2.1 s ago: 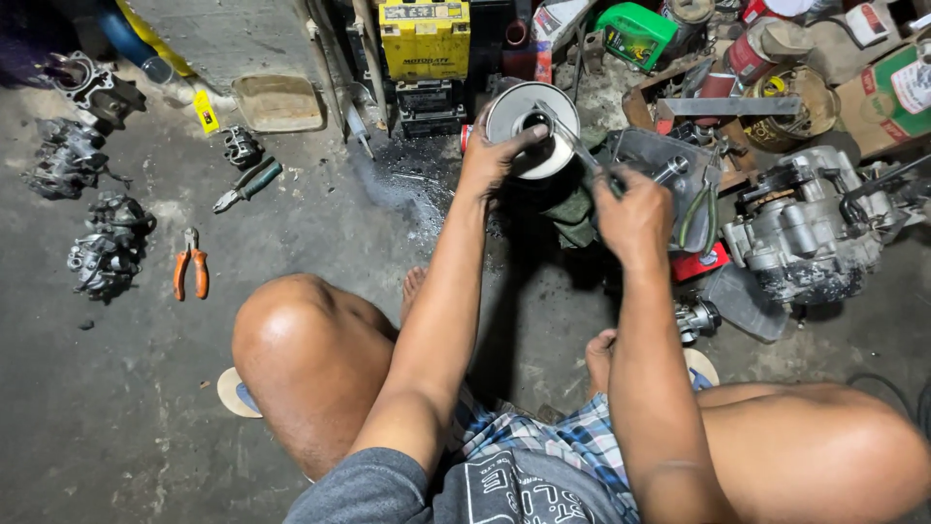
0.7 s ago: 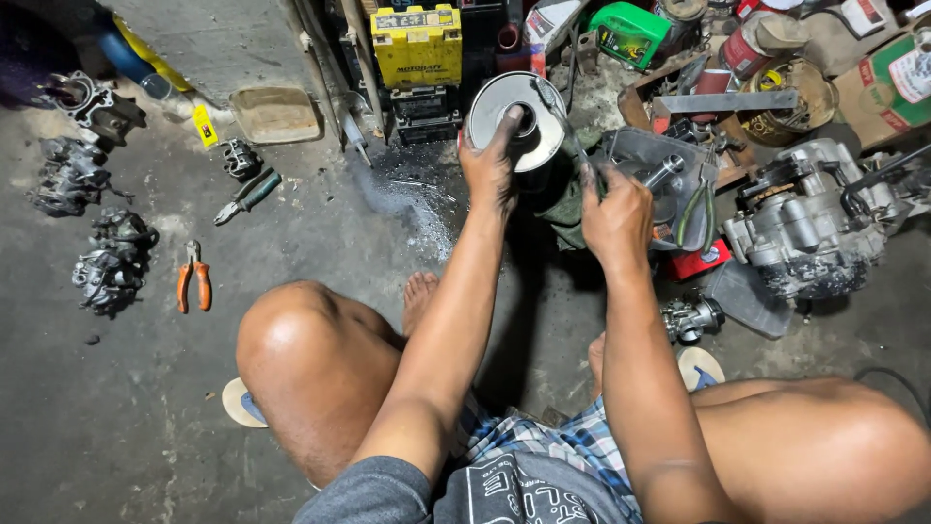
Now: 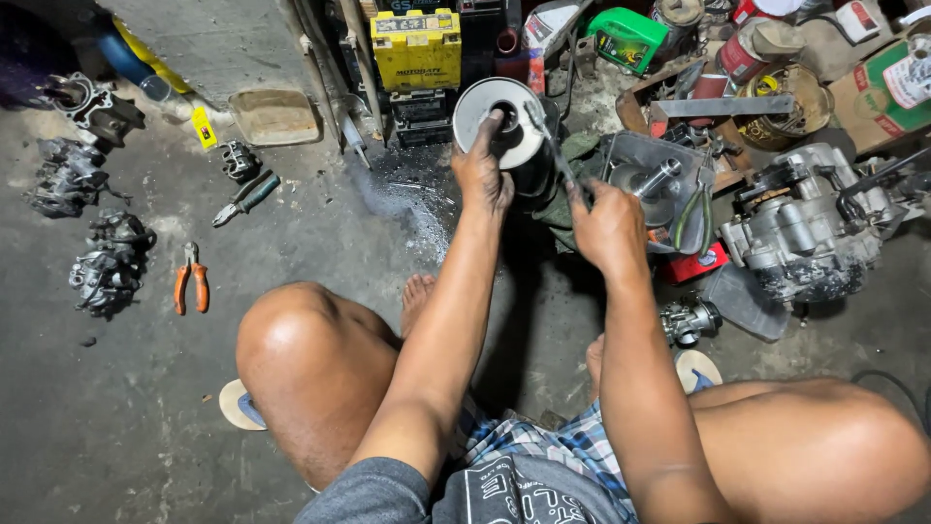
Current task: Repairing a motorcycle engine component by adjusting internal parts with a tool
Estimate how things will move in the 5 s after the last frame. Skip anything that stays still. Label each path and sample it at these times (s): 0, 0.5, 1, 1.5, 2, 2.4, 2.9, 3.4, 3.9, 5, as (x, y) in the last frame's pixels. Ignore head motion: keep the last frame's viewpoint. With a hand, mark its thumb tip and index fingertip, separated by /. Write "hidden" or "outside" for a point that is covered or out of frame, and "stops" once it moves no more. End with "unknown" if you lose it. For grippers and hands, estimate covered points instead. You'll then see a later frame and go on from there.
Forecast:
round silver metal pulley half: (499, 122) (514, 126) (523, 127) (494, 120) (499, 123) (506, 123) (505, 119) (492, 119) (530, 135) (500, 124)
left hand: (498, 111)/(479, 112) (507, 118)/(496, 115) (523, 118)/(499, 115) (492, 119)/(475, 116) (497, 114)/(473, 117) (505, 112)/(487, 113) (501, 112)/(476, 117) (495, 118)/(473, 117) (534, 123)/(506, 109) (500, 112)/(474, 109)

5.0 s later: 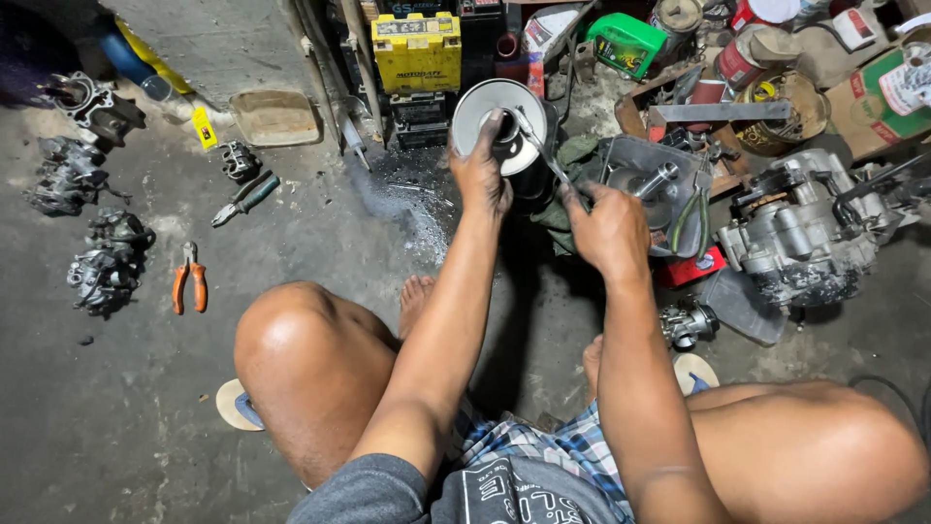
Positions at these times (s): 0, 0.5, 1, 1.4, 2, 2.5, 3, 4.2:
round silver metal pulley half: (499, 127) (477, 118) (507, 123) (510, 124) (510, 128) (507, 123) (508, 122) (489, 122)
left hand: (499, 115)/(473, 112) (478, 104)/(445, 109) (508, 112)/(476, 107) (510, 121)/(493, 121) (517, 131)/(495, 120) (484, 110)/(486, 107) (499, 106)/(484, 107) (486, 109)/(469, 111)

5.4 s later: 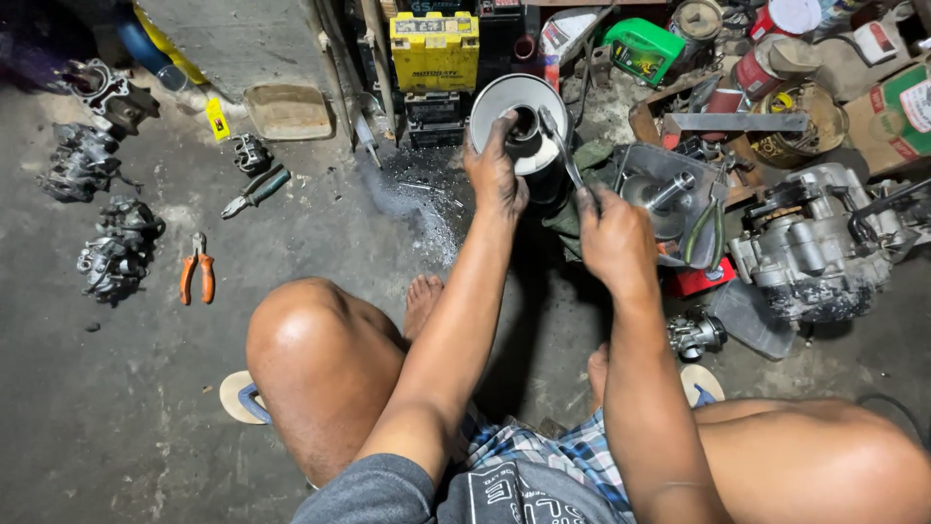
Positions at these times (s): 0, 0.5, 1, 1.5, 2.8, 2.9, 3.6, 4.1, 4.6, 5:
round silver metal pulley half: (518, 124) (521, 118) (531, 122) (546, 126) (548, 146) (549, 148) (524, 157) (532, 158) (530, 142) (525, 143)
green-handled toothbrush: (569, 160) (575, 159) (580, 158) (592, 153) (594, 164) (598, 170) (591, 183) (592, 182) (593, 175) (619, 188)
left hand: (515, 115)/(492, 113) (519, 108)/(497, 107) (529, 111)/(508, 109) (536, 115)/(523, 117) (544, 127)/(516, 131) (545, 126)/(513, 132) (522, 140)/(497, 135) (531, 140)/(507, 138) (529, 122)/(504, 122) (523, 125)/(498, 123)
right hand: (585, 196)/(588, 197) (594, 194)/(597, 196) (601, 194)/(599, 180) (608, 194)/(607, 177) (610, 202)/(605, 179) (616, 208)/(612, 187) (609, 217)/(603, 198) (613, 213)/(608, 192) (606, 201)/(602, 182) (613, 190)/(615, 174)

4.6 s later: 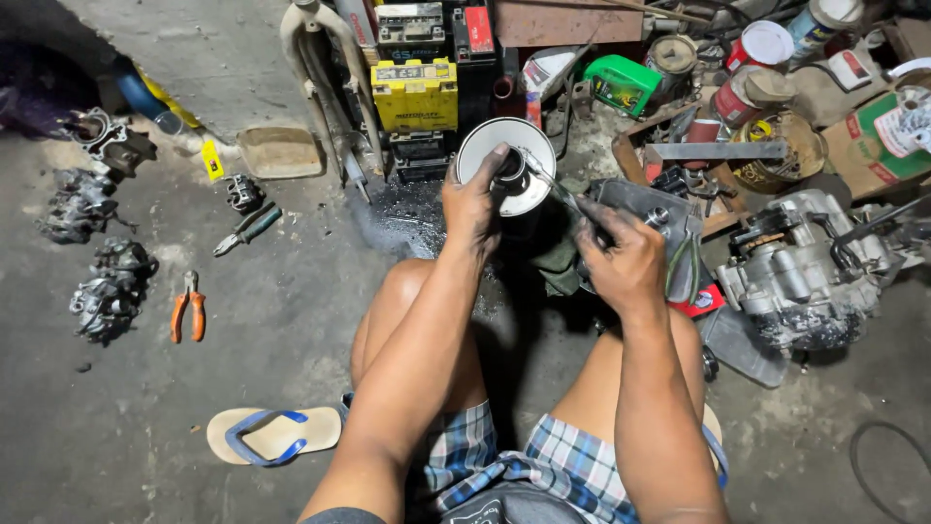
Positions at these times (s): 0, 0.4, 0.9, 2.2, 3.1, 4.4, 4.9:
round silver metal pulley half: (506, 166) (502, 167) (506, 145) (527, 174) (496, 150) (500, 143) (508, 152)
green-handled toothbrush: (567, 199) (595, 211) (558, 205) (561, 178) (559, 193) (556, 185) (558, 180)
left hand: (502, 147)/(480, 146) (499, 149)/(476, 147) (503, 128)/(476, 135) (533, 163)/(506, 146) (494, 140)/(472, 138) (497, 143)/(479, 134) (508, 146)/(482, 140)
right hand: (581, 226)/(577, 207) (589, 214)/(591, 197) (553, 210)/(559, 195) (587, 207)/(583, 192) (577, 229)/(578, 211) (570, 222)/(574, 202) (570, 213)/(571, 198)

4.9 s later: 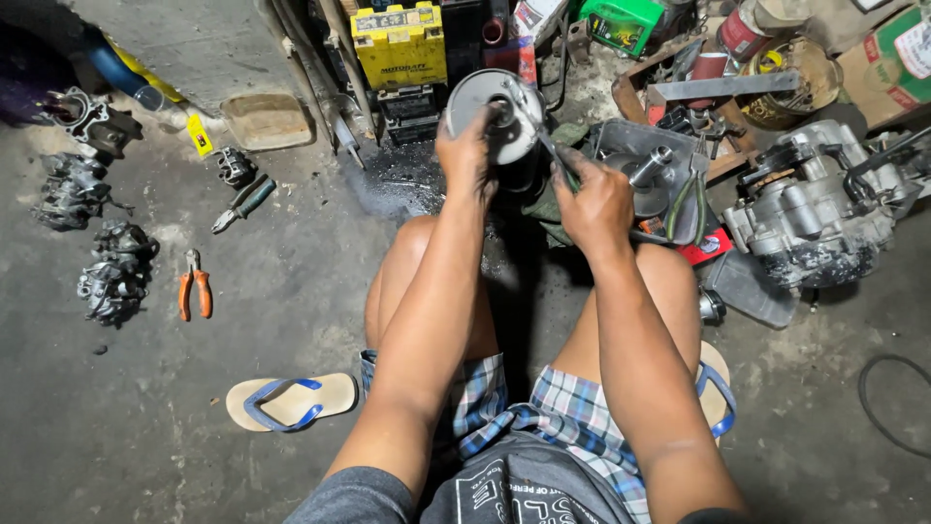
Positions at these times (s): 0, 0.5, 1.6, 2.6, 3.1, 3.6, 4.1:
round silver metal pulley half: (493, 115) (491, 111) (501, 109) (526, 123) (495, 113) (482, 110) (471, 106)
green-handled toothbrush: (544, 138) (542, 138) (552, 181) (547, 170) (538, 193) (542, 173) (553, 127)
left hand: (492, 108)/(465, 105) (489, 102)/(463, 106) (479, 100)/(472, 95) (533, 115)/(519, 109) (469, 102)/(488, 89) (439, 101)/(463, 89) (425, 97)/(453, 78)
right hand: (558, 172)/(559, 156) (559, 174)/(559, 158) (549, 180)/(558, 164) (536, 169)/(546, 146) (545, 163)/(556, 148) (544, 187)/(551, 169) (577, 155)/(578, 161)

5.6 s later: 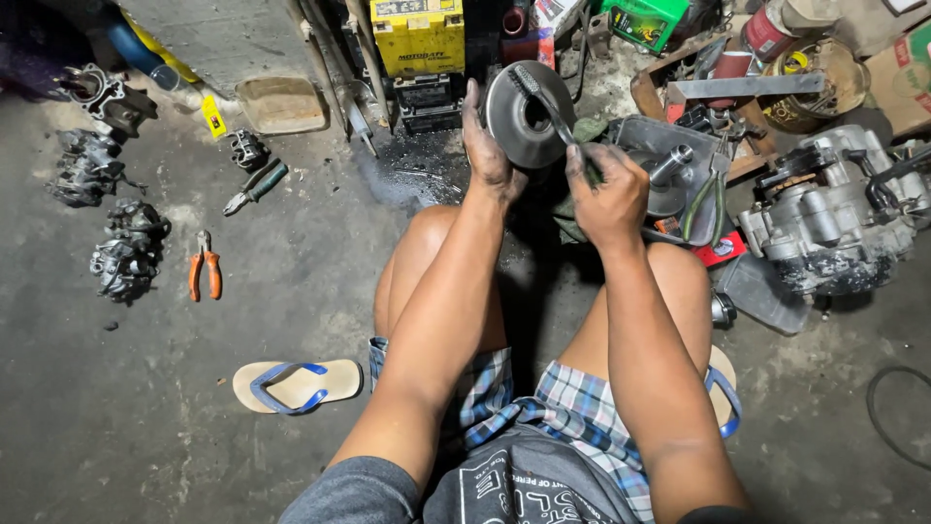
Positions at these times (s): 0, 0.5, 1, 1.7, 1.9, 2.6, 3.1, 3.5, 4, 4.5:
round silver metal pulley half: (528, 114) (532, 119) (525, 106) (490, 97) (500, 100) (528, 114) (533, 117) (520, 114) (495, 109) (535, 123)
green-handled toothbrush: (560, 125) (544, 136) (591, 112) (553, 134) (574, 118) (565, 127) (550, 134) (580, 120) (545, 149) (563, 127)
left hand: (469, 90)/(514, 76) (477, 93)/(508, 80) (468, 97)/(505, 78) (433, 104)/(461, 73) (442, 103)/(471, 78) (460, 95)/(504, 74) (490, 153)/(469, 86) (441, 103)/(505, 78) (427, 105)/(475, 80) (463, 99)/(513, 80)
right hand: (574, 155)/(579, 151) (564, 161)/(572, 156) (603, 144)/(611, 143) (580, 161)/(589, 153) (593, 153)/(604, 148) (580, 159)/(588, 153) (569, 160)/(579, 154) (592, 152)/(606, 147) (569, 175)/(579, 165) (580, 157)/(590, 154)

